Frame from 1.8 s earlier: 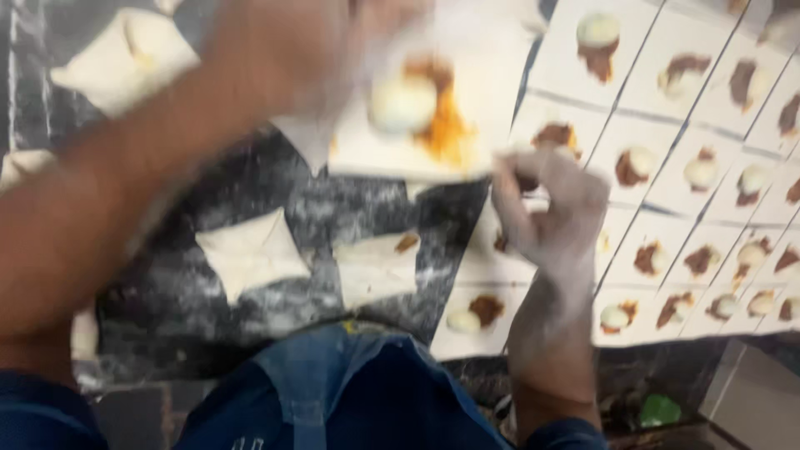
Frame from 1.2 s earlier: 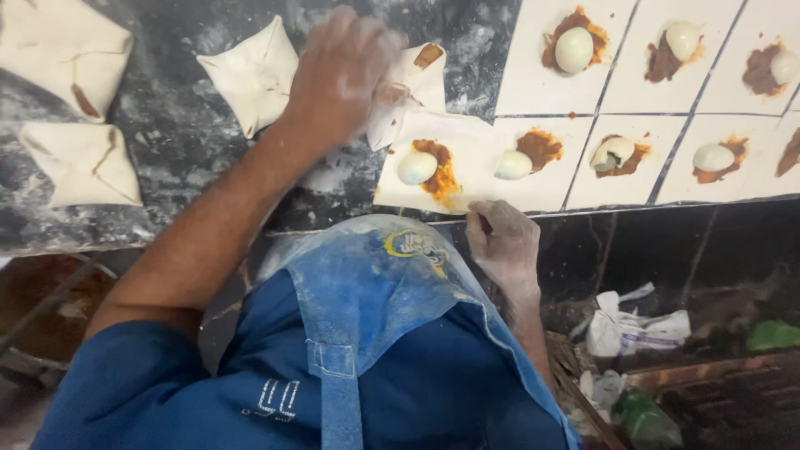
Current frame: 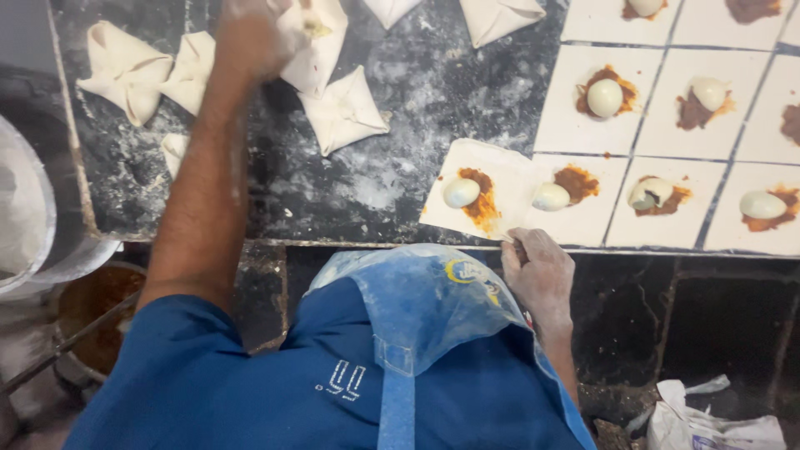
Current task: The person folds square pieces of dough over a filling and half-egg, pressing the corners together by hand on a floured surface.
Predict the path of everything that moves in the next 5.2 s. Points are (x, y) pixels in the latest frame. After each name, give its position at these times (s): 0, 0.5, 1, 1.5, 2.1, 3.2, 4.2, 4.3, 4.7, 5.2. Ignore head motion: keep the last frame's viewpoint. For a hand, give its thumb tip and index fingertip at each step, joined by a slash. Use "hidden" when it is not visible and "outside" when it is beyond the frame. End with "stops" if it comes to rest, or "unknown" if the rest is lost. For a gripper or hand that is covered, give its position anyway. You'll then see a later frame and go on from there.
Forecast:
dough square with egg and orange sauce smear: (475, 194) (471, 205) (452, 227) stops
folded dough parcel with exposed filling: (312, 37) (309, 28) (299, 44) (299, 44) (319, 24) (309, 24) (300, 28) stops
folded dough parcel with pointed corners: (391, 9) (391, 9) (391, 9) outside outside stops
left hand: (302, 45)/(287, 12) (282, 51)/(273, 29) (240, 27)/(232, 25) unknown
right hand: (507, 243)/(512, 235) (500, 185)/(505, 175) (426, 49)/(428, 41) outside outside outside (334, 24)/(340, 14) (329, 20)/(334, 10) (314, 46)/(310, 37) (350, 66)/(309, 28)

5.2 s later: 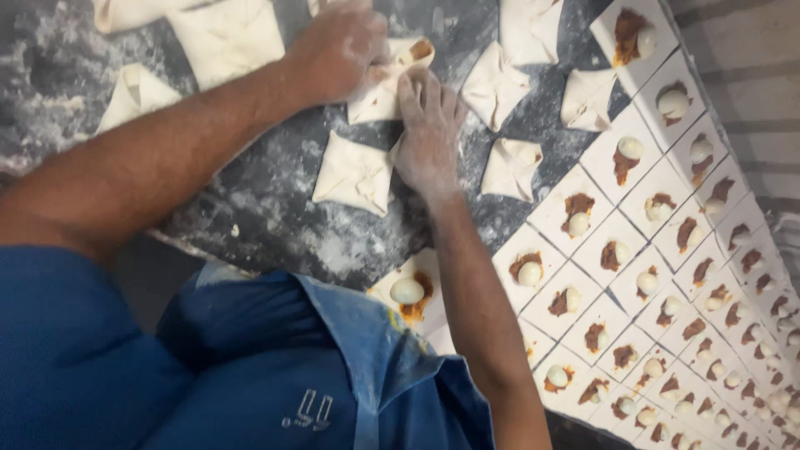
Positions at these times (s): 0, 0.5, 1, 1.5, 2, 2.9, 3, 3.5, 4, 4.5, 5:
dough square with egg and orange sauce smear: (411, 291) (424, 273) (418, 240) (405, 243) (427, 234) (425, 249) (428, 250) (429, 245) (439, 253) (432, 243) (436, 249)
left hand: (382, 86)/(374, 69) (401, 139)/(402, 127) (441, 206)/(444, 197) (394, 247)/(424, 231) (423, 251)/(464, 207) (425, 257)/(442, 245) (429, 258)/(443, 245) (396, 255)/(397, 249) (438, 257)/(439, 246) (435, 240)/(426, 228) (430, 246)/(441, 230)
right hand: (416, 130)/(402, 81) (469, 295)/(471, 288) (445, 300)/(452, 297) (434, 305)/(438, 298) (446, 276)/(447, 273) (441, 268)/(445, 265) (443, 263)/(447, 260) (447, 258)/(453, 254) (449, 266)/(451, 259) (462, 256)/(463, 257) (426, 292)/(434, 267)

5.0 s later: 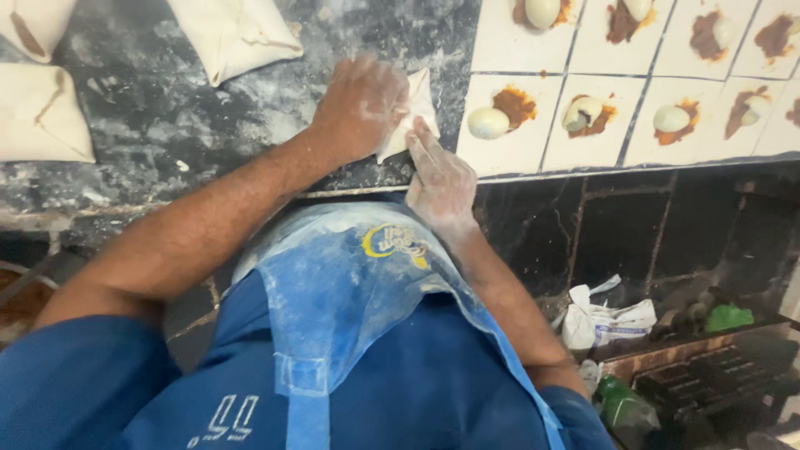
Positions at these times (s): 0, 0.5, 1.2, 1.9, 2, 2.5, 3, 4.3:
dough square with egg and orange sauce smear: (404, 112) (364, 41) outside outside outside outside outside (180, 15)
dough square with egg beside brown filling: (506, 120) (506, 120) (427, 75) (394, 47) (394, 59) (385, 124) stops
left hand: (404, 113)/(403, 85) (383, 66)/(383, 35) (392, 54)/(388, 41) outside outside outside outside (267, 73)/(261, 57)
right hand: (424, 168)/(412, 135) (514, 163)/(522, 148) (458, 135)/(462, 134) (439, 115)/(450, 108) (440, 116)/(449, 110) (342, 78)/(344, 73) (280, 15)/(295, 14) (314, 152)/(303, 131)

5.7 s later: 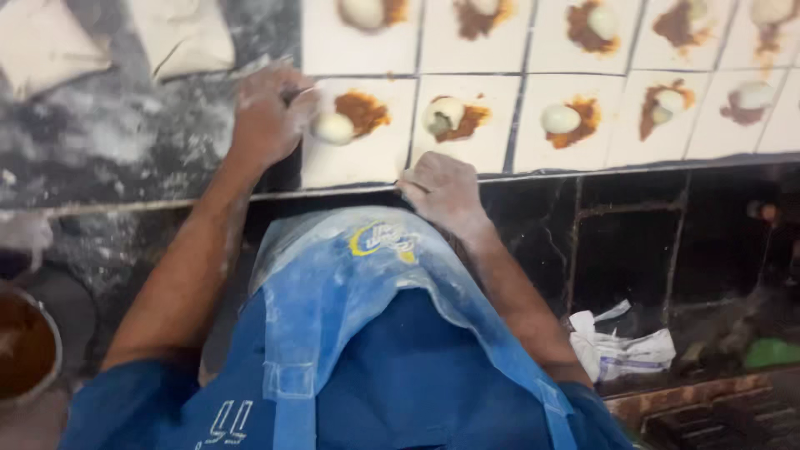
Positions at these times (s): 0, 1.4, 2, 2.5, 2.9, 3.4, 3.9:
dough square with egg beside brown filling: (358, 127) (342, 133) (345, 146) (366, 145) (364, 155) (379, 151) (369, 152)
left hand: (307, 97)/(298, 92) (333, 142)/(341, 96) (364, 150)/(355, 126) (372, 162)/(374, 145) (337, 215)/(335, 204) (390, 163)/(383, 156) (379, 152)/(366, 152)
right hand: (402, 187)/(408, 187) (403, 181)/(400, 175) (395, 175)/(394, 168) (389, 154)/(392, 135) (397, 159)/(396, 149) (413, 161)/(404, 154) (407, 141)/(411, 140)

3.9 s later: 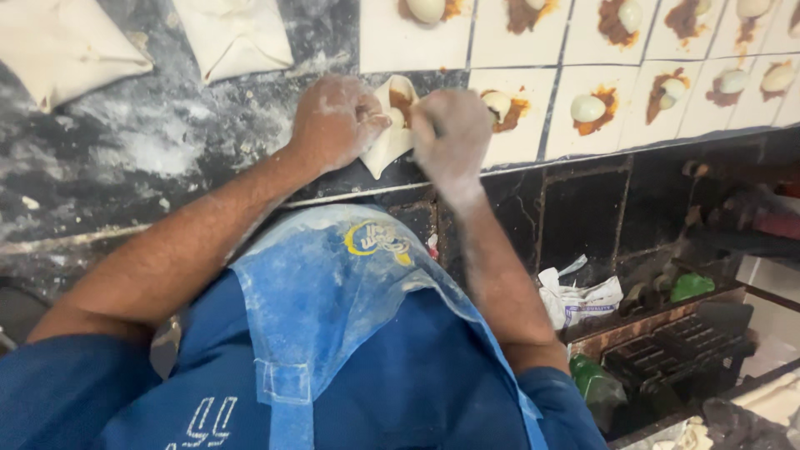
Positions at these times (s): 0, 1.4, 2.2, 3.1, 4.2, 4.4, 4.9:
dough square with egg beside brown filling: (394, 122) (296, 83) outside hidden hidden hidden hidden
dough square with egg centred on filling: (420, 18) (420, 18) (420, 18) (278, 66) (297, 37) (288, 52) (323, 55)
left hand: (384, 122)/(370, 119) (272, 80)/(275, 52) outside (283, 33)/(270, 8) (281, 78)/(282, 66) (242, 124)/(241, 111) (318, 65)/(306, 53)
right hand: (420, 114)/(425, 114) (464, 170)/(471, 167) (448, 149)/(448, 139) (341, 79)/(337, 73) (302, 55)/(306, 36) (318, 55)/(304, 39) (363, 39)/(360, 33)

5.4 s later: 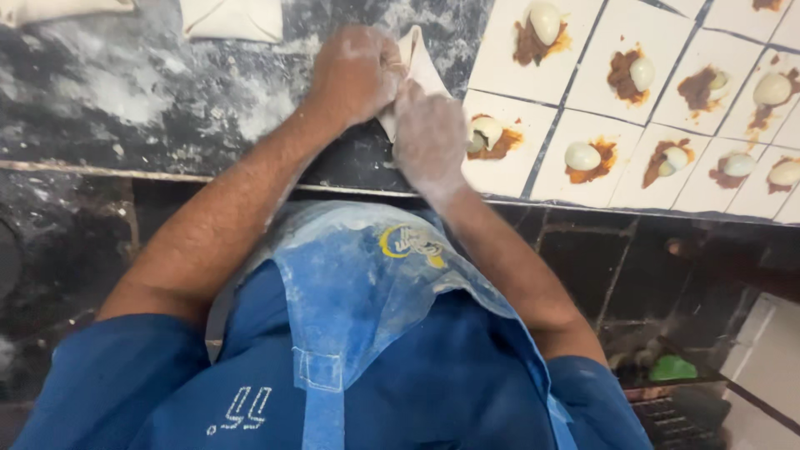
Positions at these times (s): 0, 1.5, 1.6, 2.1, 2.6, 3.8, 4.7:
dough square with egg centred on filling: (412, 77) (362, 65) stops
dough square with broken egg: (494, 141) (457, 156) (460, 156) (467, 149) (459, 144) (436, 151) (220, 57)
dough square with egg and dark filling: (539, 35) (539, 35) (539, 35) (539, 35) (539, 35) (539, 35) (456, 83)
left hand: (396, 73)/(388, 73) (447, 144)/(449, 126) (452, 154)/(460, 134) (455, 155)/(470, 136) (414, 185)/(422, 174) (431, 145)/(427, 136) (288, 82)/(286, 78)
right hand: (406, 119)/(403, 94) (478, 189)/(479, 186) (472, 183)/(472, 178) (464, 156)/(474, 132) (467, 157)/(471, 150) (439, 195)/(430, 167) (464, 151)/(466, 150)

